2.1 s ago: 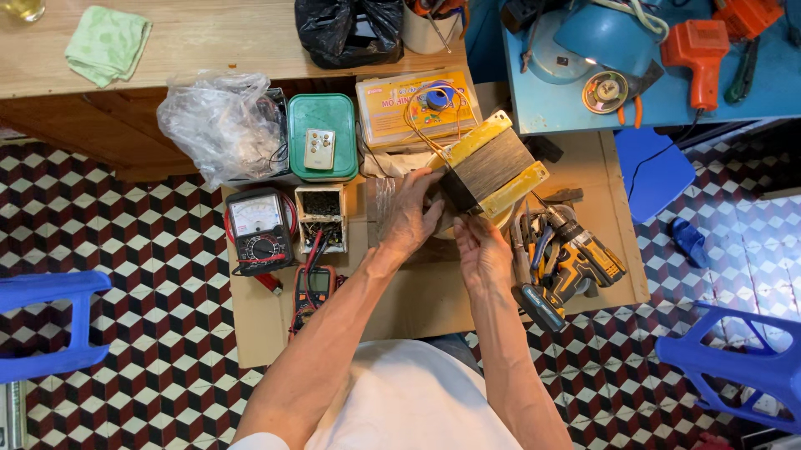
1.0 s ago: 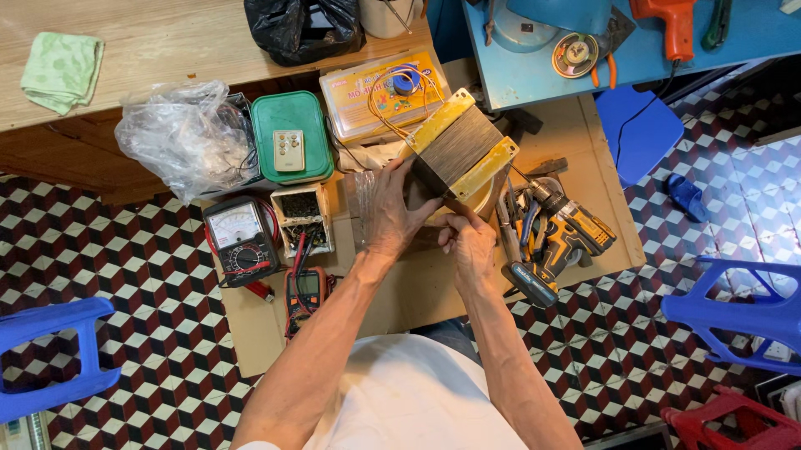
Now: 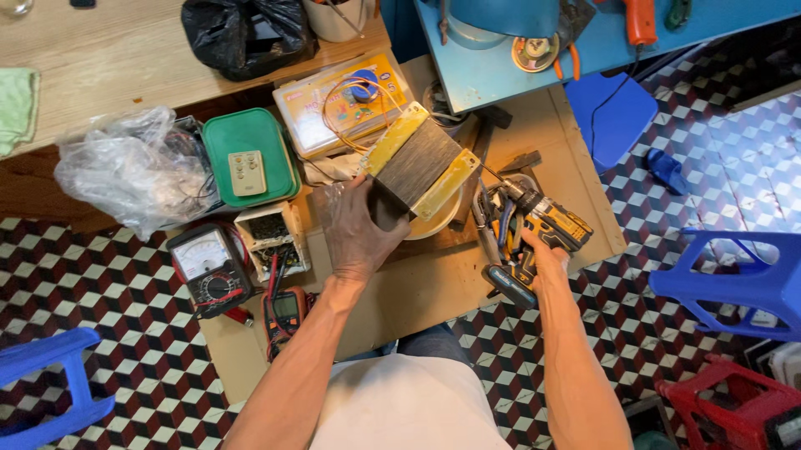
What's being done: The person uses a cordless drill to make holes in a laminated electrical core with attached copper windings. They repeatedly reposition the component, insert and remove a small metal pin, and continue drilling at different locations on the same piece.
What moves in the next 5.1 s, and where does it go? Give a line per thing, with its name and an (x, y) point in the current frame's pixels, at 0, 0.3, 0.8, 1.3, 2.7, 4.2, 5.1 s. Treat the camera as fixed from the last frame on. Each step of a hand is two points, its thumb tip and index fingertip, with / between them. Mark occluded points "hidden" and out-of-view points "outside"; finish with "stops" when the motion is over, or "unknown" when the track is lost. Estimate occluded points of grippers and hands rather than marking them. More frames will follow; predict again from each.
yellow and black cordless drill: (547, 228) (584, 246) (542, 315) (511, 309) (505, 306) (500, 297) (501, 297)
right hand: (525, 232)/(532, 232) (561, 246)/(571, 242) (530, 322)/(530, 291) (499, 318)/(499, 294) (498, 312)/(496, 286) (500, 305)/(483, 291) (497, 301)/(483, 287)

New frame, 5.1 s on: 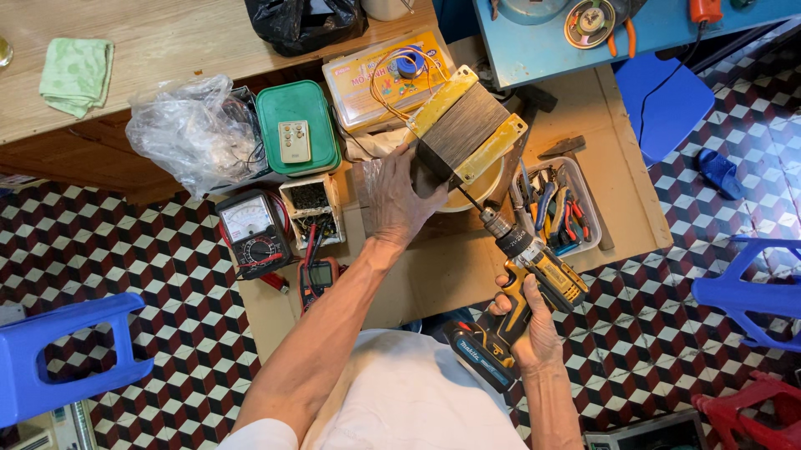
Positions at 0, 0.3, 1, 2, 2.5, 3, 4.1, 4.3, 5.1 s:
laminated transformer core with yellow brackets: (464, 129) (464, 128) (460, 125) (486, 135) (493, 116) stops
yellow and black cordless drill: (536, 274) (536, 273) (560, 282) (587, 200) (613, 208) (649, 202) (600, 202) (610, 197) (612, 227)
left hand: (443, 187)/(413, 149) (443, 186)/(413, 147) (440, 183)/(413, 147) (471, 181)/(422, 146) (521, 157)/(487, 59) (516, 144)/(476, 61) (526, 118)/(462, 62) (525, 119)/(459, 61) (511, 144)/(473, 59)
right hand: (532, 279)/(517, 266) (531, 278)/(518, 264) (558, 290)/(547, 271) (575, 203)/(563, 203) (597, 214)/(591, 200) (623, 223)/(618, 197) (574, 229)/(579, 204) (595, 226)/(611, 192) (584, 245)/(579, 241)

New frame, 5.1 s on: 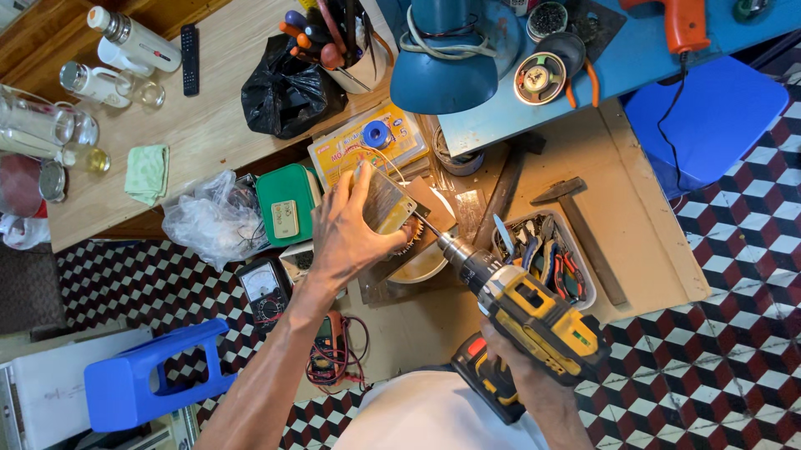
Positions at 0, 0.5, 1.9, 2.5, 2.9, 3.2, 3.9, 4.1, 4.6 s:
laminated transformer core with yellow brackets: (388, 211) (388, 207) (383, 217) (382, 216) (382, 218) (383, 217) (379, 216) (368, 223) (354, 223)
yellow and black cordless drill: (528, 318) (529, 305) (541, 292) (546, 286) (549, 285) (551, 280) (551, 301) (540, 349) (487, 368)
left hand: (409, 235)/(361, 160) (419, 239)/(360, 166) (371, 186)/(368, 154) (370, 187)/(369, 155) (371, 188)/(369, 157) (371, 188)/(369, 155) (368, 181)/(362, 145) (336, 197)/(307, 163) (370, 259)/(330, 226)
right hand: (493, 336)/(490, 331) (493, 320)/(497, 299) (515, 308)/(507, 284) (517, 303)/(510, 277) (518, 302)/(511, 274) (517, 299)/(513, 270) (523, 312)/(524, 274) (515, 359)/(515, 320) (464, 378)/(470, 348)

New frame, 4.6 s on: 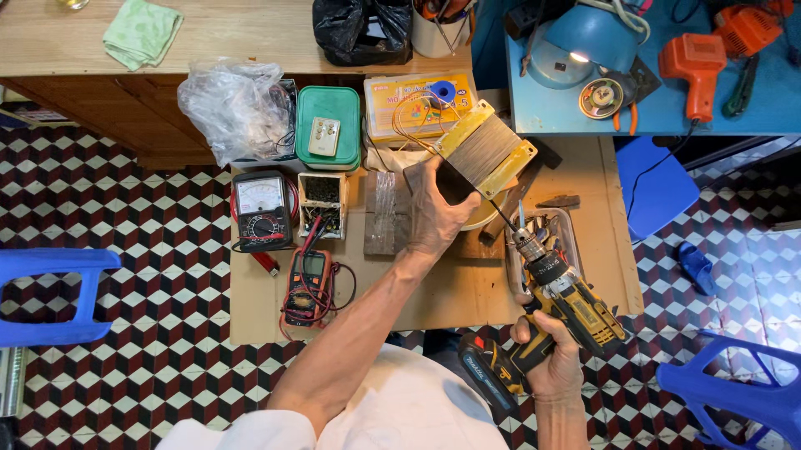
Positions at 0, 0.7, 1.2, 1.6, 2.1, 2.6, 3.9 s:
laminated transformer core with yellow brackets: (484, 153) (491, 143) (494, 142) (494, 141) (496, 141) stops
yellow and black cordless drill: (563, 307) (574, 295) (577, 296) (574, 291) (576, 295) (574, 295) (581, 283)
left hand: (477, 193)/(442, 154) (485, 189)/(450, 148) (488, 189)/(454, 148) stops
right hand: (540, 315)/(542, 293) (542, 301)/(543, 277) (545, 302)/(545, 277) (545, 300)/(546, 274) (543, 301)/(549, 275) (542, 299)/(546, 273) (546, 288)/(551, 266)

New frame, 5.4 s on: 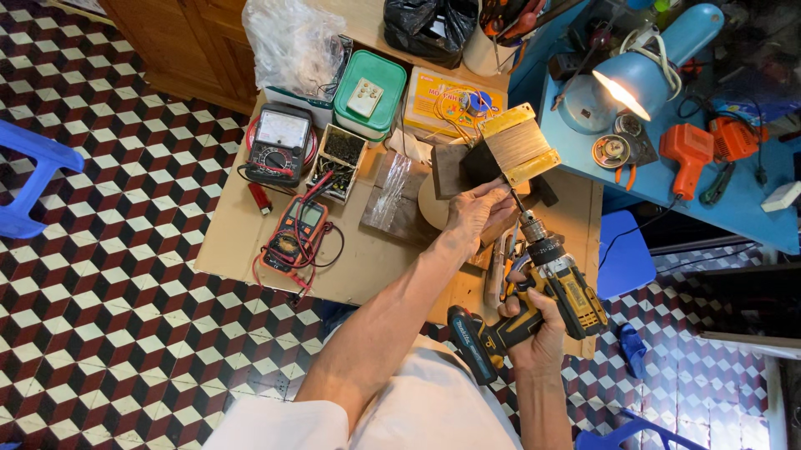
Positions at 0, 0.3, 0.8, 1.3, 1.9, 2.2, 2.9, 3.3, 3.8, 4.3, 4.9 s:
yellow and black cordless drill: (558, 292) (558, 292) (558, 290) (556, 284) (554, 280) (557, 280) (558, 280) (561, 280) (563, 279) (557, 280) (537, 292)
left hand: (504, 191)/(507, 182) (505, 190)/(506, 182) (506, 191)/(507, 182) (509, 188)/(509, 181) (505, 185)/(506, 177) (505, 185)/(505, 178) (490, 178)/(469, 135) (490, 178)/(474, 136) (488, 179)/(470, 137) (486, 180)/(469, 138) (464, 196)/(460, 140)
right hand: (532, 294)/(533, 268) (530, 293)/(534, 269) (533, 292)/(532, 269) (532, 287)/(531, 264) (532, 285)/(532, 260) (533, 283)/(531, 259) (531, 283)/(529, 263) (532, 281)/(530, 258) (532, 281)/(529, 261) (527, 280)/(525, 263) (515, 296)/(513, 278)

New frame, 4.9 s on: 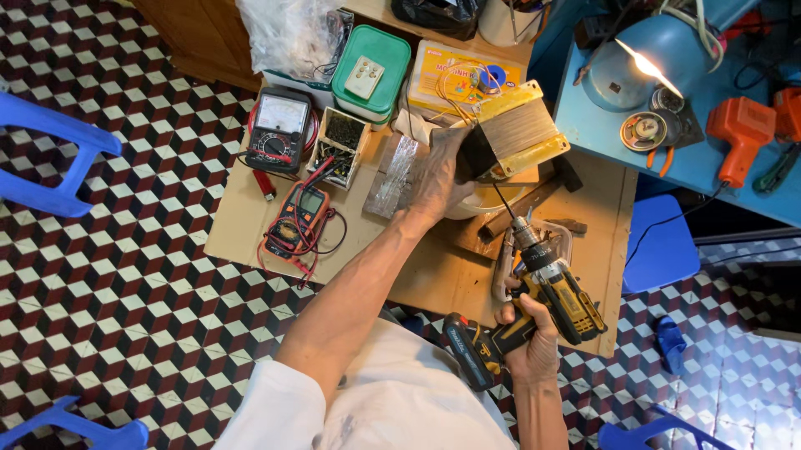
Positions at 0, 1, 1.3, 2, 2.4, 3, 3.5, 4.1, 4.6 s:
laminated transformer core with yellow brackets: (516, 131) (503, 137) (502, 137) (501, 135) (501, 135) (497, 135) (496, 127) (552, 153) (557, 150)
yellow and black cordless drill: (552, 295) (532, 288) (532, 289) (522, 288) (524, 285) (525, 283) (555, 301) (549, 280) (538, 277)
left hand: (474, 187)/(467, 125) (469, 188)/(458, 134) (468, 189)/(458, 136) (467, 188)/(453, 134) (465, 188)/(453, 140) (461, 187)/(452, 139) (462, 176)/(452, 129) (583, 125)/(566, 124) (576, 130)/(553, 134)
right hand: (525, 298)/(527, 278) (508, 296)/(509, 274) (507, 294)/(507, 273) (505, 290)/(498, 273) (504, 291)/(500, 276) (498, 289)/(498, 276) (533, 305)/(530, 287) (536, 282)/(526, 268) (525, 275)/(507, 262)

